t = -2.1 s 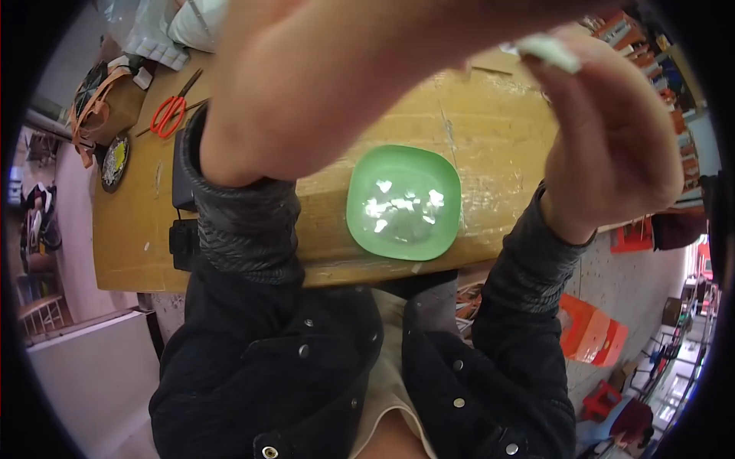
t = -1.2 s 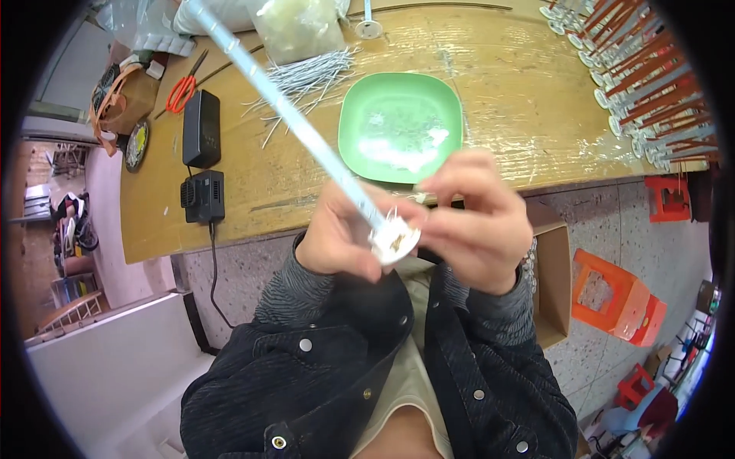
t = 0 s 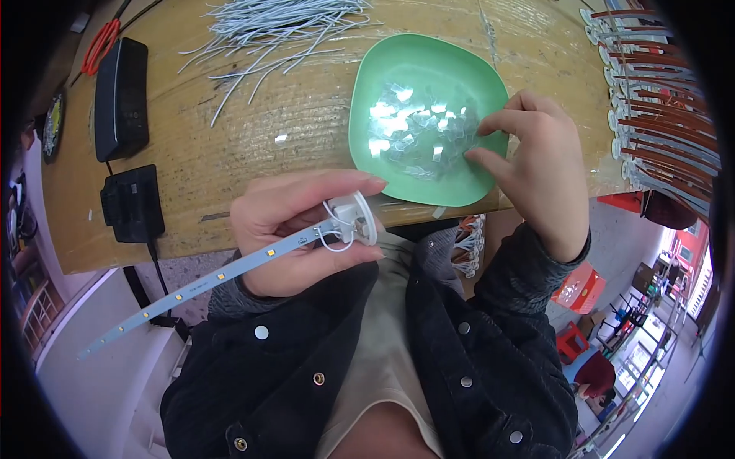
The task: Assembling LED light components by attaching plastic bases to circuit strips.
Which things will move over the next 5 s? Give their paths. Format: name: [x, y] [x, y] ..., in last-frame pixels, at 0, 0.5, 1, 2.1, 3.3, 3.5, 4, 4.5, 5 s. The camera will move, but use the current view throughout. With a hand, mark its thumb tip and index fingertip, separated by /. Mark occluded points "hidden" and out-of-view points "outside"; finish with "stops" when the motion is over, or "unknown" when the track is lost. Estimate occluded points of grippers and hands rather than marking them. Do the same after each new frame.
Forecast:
LED strip with round white base: [233, 270] [238, 262] [241, 257] [223, 234] [215, 254] [209, 242] [207, 257] [209, 259] [207, 266]
small clear plastic tab: hidden [476, 150] [478, 126] [384, 183] [324, 269] [317, 252] [323, 255] [326, 253] [332, 252]
left hand: [368, 259]/[368, 169] [371, 249]/[370, 161] [385, 234]/[377, 155] [373, 251]/[371, 159] [319, 327]/[332, 175] [323, 324]/[340, 176] [308, 340]/[323, 195] [311, 340]/[323, 198] [315, 337]/[313, 193]
right hand: [491, 151]/[495, 129] [487, 152]/[498, 141] [493, 140]/[493, 133] [400, 189]/[407, 186] [322, 293]/[324, 275] [322, 271]/[320, 256] [332, 255]/[329, 248] [335, 250]/[338, 244] [331, 241]/[343, 239]

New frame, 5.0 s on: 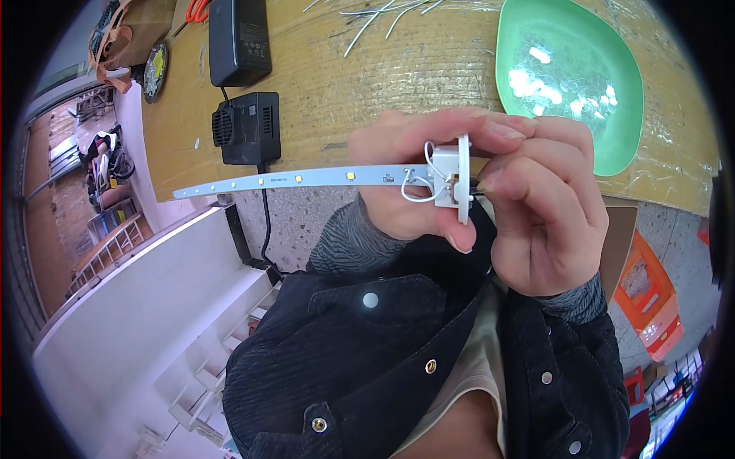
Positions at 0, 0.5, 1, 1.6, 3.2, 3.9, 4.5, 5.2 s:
LED strip with round white base: [331, 177] [325, 179] [332, 132] [696, 173] hidden hidden hidden hidden
left hand: [435, 285]/[466, 116] [443, 271]/[456, 99] [453, 221]/[484, 88] [597, 231]/[607, 128] [517, 147]/[532, 131] [557, 170]/[588, 160] [633, 132]/[675, 131] unknown
right hand: [476, 178]/[494, 172] [473, 179]/[484, 174] [509, 202]/[565, 162] unknown

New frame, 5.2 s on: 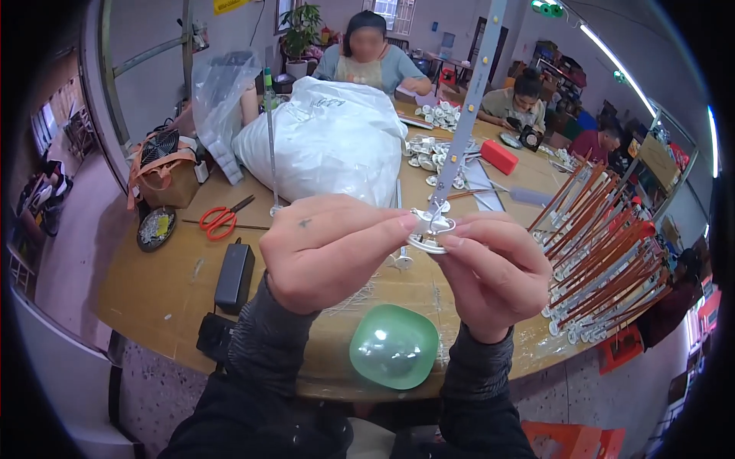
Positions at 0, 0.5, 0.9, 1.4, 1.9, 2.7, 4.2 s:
LED strip with round white base: [471, 110] [446, 119] [438, 118] [457, 153] [452, 137] [445, 110] [464, 75]
left hand: [398, 230]/[403, 216] [399, 236]/[397, 221] [398, 234]/[397, 224] [388, 245]/[397, 234] [389, 238]/[394, 232] [385, 231]/[390, 223] [386, 230]/[398, 224]
right hand: [429, 249]/[449, 239] [437, 247]/[454, 230] [438, 243]/[451, 232] [430, 260]/[449, 250] [431, 255]/[445, 247] [436, 239]/[450, 223] [437, 244]/[446, 230]

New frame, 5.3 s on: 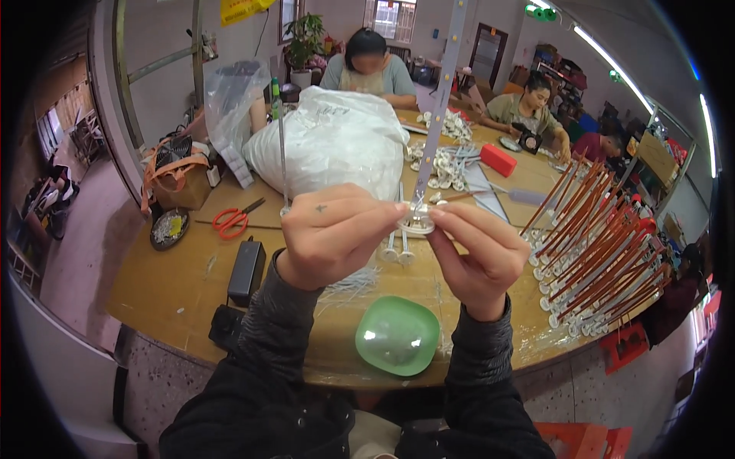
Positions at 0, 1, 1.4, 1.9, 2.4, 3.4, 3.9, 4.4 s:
LED strip with round white base: [441, 103] [442, 163] [446, 174] [486, 209] [444, 299] [423, 338] [422, 335] [425, 326]
left hand: [390, 214]/[402, 201] [383, 227]/[397, 213] [393, 227]/[404, 216] [420, 287]/[424, 263] [411, 367]/[427, 357] [395, 410]/[413, 387] [395, 408]/[413, 385] [396, 402]/[414, 382]
right hand: [432, 225]/[438, 210] [435, 238]/[445, 220] [439, 238]/[447, 224] [446, 295]/[462, 289] [425, 367]/[435, 363] [407, 404]/[416, 394] stops

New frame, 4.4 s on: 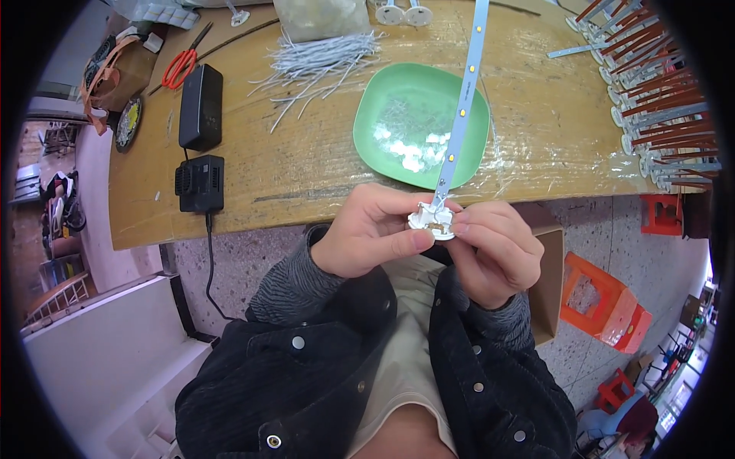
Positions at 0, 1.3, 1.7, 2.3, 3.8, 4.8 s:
LED strip with round white base: [465, 106] [356, 42] [369, 64] [365, 55] [206, 134] outside
left hand: [428, 244]/[455, 205] [352, 160]/[384, 126] [368, 176]/[387, 127] [362, 174]/[385, 126] [373, 185]/[367, 109] [206, 52]/[212, 8]

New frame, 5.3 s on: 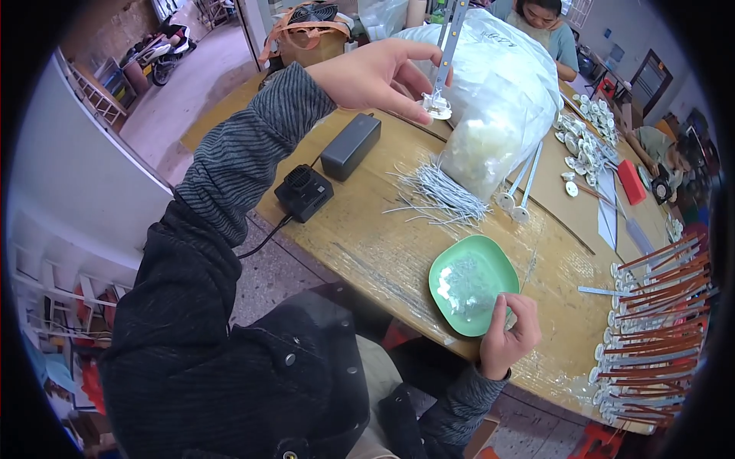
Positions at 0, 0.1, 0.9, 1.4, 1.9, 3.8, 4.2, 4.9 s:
LED strip with round white base: [449, 48] [453, 48] [434, 42] [412, 59] [410, 64] hidden hidden [559, 119]
left hand: [425, 121]/[450, 83] [429, 122]/[455, 81] [412, 111]/[430, 74] [401, 112]/[401, 87] [400, 115]/[398, 94] unknown
right hand: [503, 300]/[504, 298] [508, 302]/[510, 300] [511, 304]/[510, 306] [505, 308]/[506, 311] [500, 309]/[501, 310] [517, 303]/[510, 299] [516, 290]/[516, 296] [482, 340]/[483, 325]

